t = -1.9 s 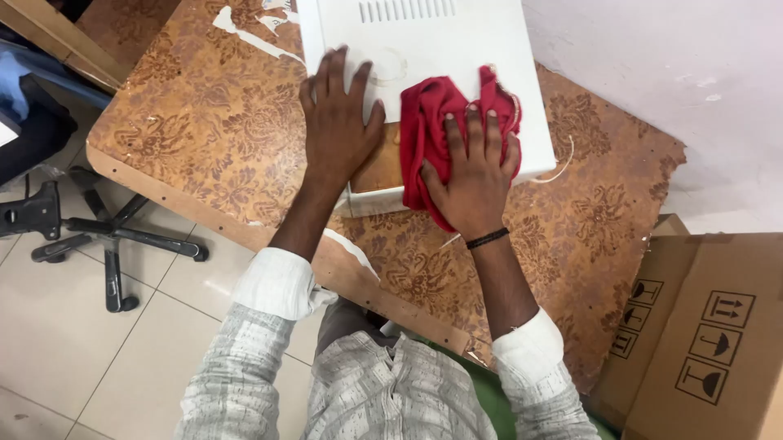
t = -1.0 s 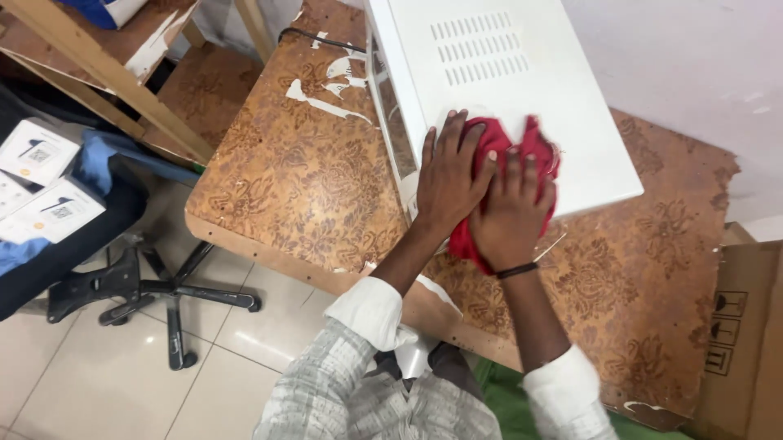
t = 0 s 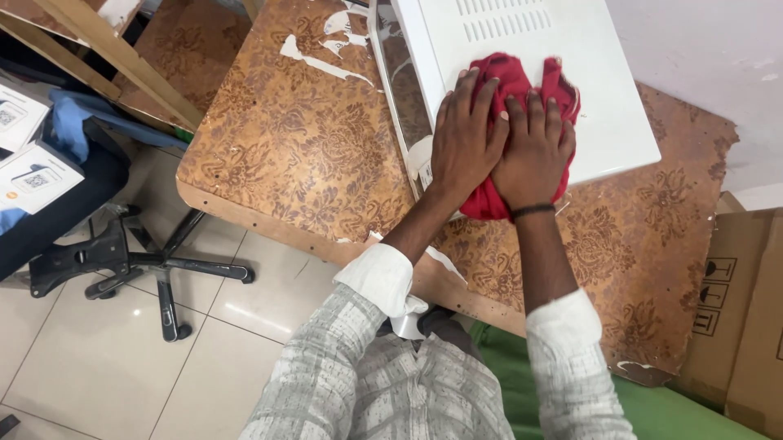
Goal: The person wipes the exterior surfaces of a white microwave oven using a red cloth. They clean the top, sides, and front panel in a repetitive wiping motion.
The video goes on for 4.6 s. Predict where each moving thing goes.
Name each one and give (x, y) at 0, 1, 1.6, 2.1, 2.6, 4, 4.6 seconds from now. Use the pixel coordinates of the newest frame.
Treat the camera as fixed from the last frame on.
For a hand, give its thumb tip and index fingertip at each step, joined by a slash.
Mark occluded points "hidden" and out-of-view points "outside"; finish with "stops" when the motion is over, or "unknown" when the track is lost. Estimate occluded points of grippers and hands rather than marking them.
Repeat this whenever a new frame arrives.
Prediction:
red cloth: (516, 130) (536, 118) (532, 119) (547, 128) (521, 132) (500, 117) (589, 123)
left hand: (503, 115)/(490, 79) (488, 101)/(475, 70) (468, 118)/(426, 87) (452, 106)/(415, 90) (475, 116)/(435, 86) stops
right hand: (495, 128)/(514, 97) (509, 116)/(538, 81) (528, 87)/(558, 54) (542, 144)/(550, 116) (505, 144)/(527, 113) (485, 122)/(497, 90) (561, 100)/(591, 80)

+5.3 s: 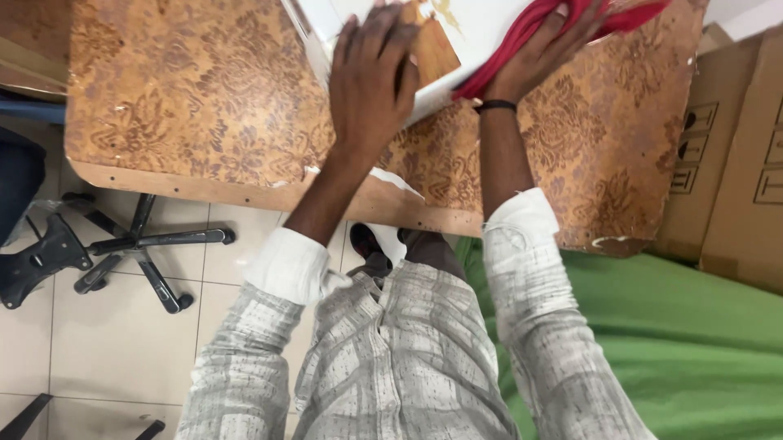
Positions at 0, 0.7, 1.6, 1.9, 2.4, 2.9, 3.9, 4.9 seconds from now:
red cloth: (538, 37) (486, 81) (514, 67) (536, 46) (549, 23) (550, 16) outside (464, 21)
left hand: (406, 59)/(409, 25) (403, 52)/(410, 30) (402, 57)/(412, 38) (401, 60)/(409, 41) (416, 63)/(401, 33) (435, 51)/(405, 11) (434, 48)/(404, 3) (419, 9)/outside
right hand: (568, 20)/(606, 10) (523, 46)/(503, 27) (554, 47)/(541, 37) (617, 0)/outside outside unknown

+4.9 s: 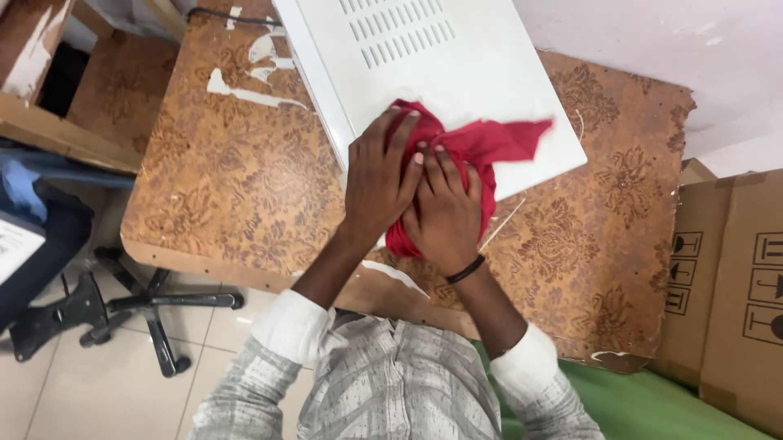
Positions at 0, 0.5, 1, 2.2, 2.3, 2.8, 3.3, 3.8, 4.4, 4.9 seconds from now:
red cloth: (455, 165) (482, 93) (433, 169) (430, 113) (425, 122) (455, 93) (465, 100) (430, 200) (509, 163) (394, 220)
left hand: (420, 157)/(409, 111) (418, 151)/(405, 103) (415, 149)/(411, 108) (417, 102)/(415, 63) (417, 115)/(413, 74) (417, 136)/(414, 109) (403, 153)/(425, 137) (394, 129)/(408, 118) outside unknown
right hand: (410, 198)/(423, 158) (446, 88)/(465, 56) (428, 142)/(418, 112) (432, 98)/(453, 74) (428, 121)/(452, 88) (470, 79)/(499, 56) (467, 93)/(477, 53) (439, 194)/(462, 156) (533, 164)/(594, 167) (413, 231)/(482, 228)

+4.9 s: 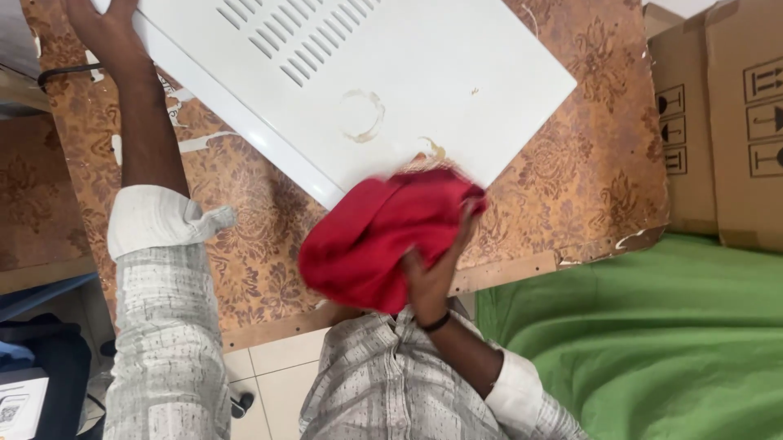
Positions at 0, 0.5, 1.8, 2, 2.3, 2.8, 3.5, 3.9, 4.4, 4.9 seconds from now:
red cloth: (385, 235) (400, 248) (561, 94) (552, 92) (536, 91) (396, 80) (317, 73) outside (259, 26) (424, 36)
white microwave oven: (350, 91) (351, 89) (396, 67) (392, 74) (404, 25) stops
right hand: (409, 238)/(475, 207) (389, 265)/(457, 231) (561, 101)/(592, 54) (560, 104)/(587, 51) (542, 98)/(532, 55) (385, 86)/(375, 23) (284, 74)/(268, 36) outside (208, 13)/outside (387, 11)/outside

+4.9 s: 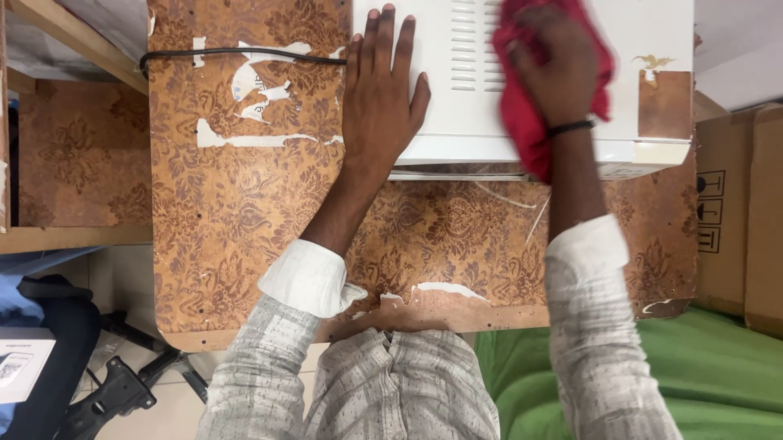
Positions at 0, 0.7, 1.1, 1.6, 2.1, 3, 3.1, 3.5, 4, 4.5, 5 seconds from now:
red cloth: (551, 79) (465, 52) (578, 58) (453, 91) (615, 87) (467, 70) (467, 84) (473, 69) (488, 101) (493, 73) (457, 48)
left hand: (421, 74)/(404, 17) (416, 98)/(427, 80) (405, 83)/(403, 53) (407, 83)/(398, 39) (406, 82)/(401, 52) (406, 78)/(397, 28) (409, 81)/(396, 29) (405, 81)/(400, 39) (407, 93)/(402, 61) (406, 94)/(402, 69) (402, 88)/(394, 39)
right hand: (519, 50)/(521, 23) (430, 26)/outside (533, 48)/(572, 3) (414, 93)/(429, 41) (578, 65)/(620, 29) (425, 60)/(448, 10) (424, 76)/(447, 26) (427, 52)/(449, 1) (444, 101)/(467, 54) (449, 68)/(481, 23) (411, 47)/outside

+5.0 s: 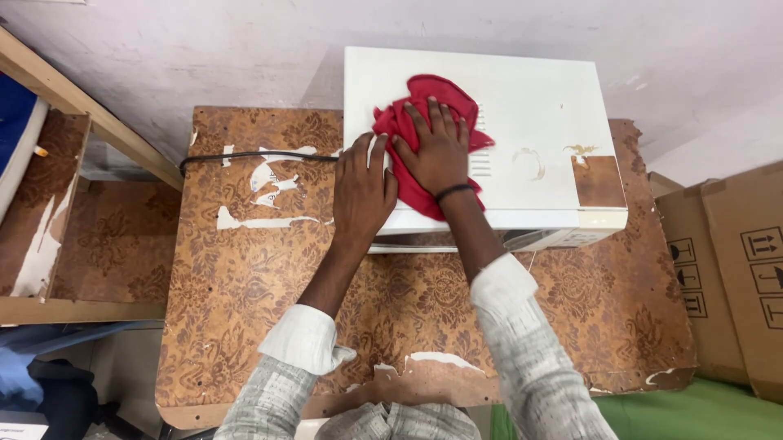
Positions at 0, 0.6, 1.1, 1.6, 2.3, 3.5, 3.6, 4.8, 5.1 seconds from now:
red cloth: (431, 141) (394, 91) (386, 175) (391, 61) (359, 158) (338, 202) (337, 226) (380, 164) (408, 106)
left hand: (386, 171)/(378, 136) (377, 97)/(364, 61) (376, 193)/(351, 156) (363, 68)/(364, 36) (321, 162)/(325, 155) (345, 210)/(350, 201) (346, 218)/(350, 211) (386, 200)/(354, 151) (388, 110)/(362, 83)
right hand: (393, 140)/(408, 104) (375, 108)/(372, 64) (380, 212)/(374, 157) (373, 77)/(376, 46) (331, 180)/(334, 134) (396, 175)/(409, 153) (391, 180)/(404, 157) (421, 174)/(431, 141) (398, 168)/(418, 138)

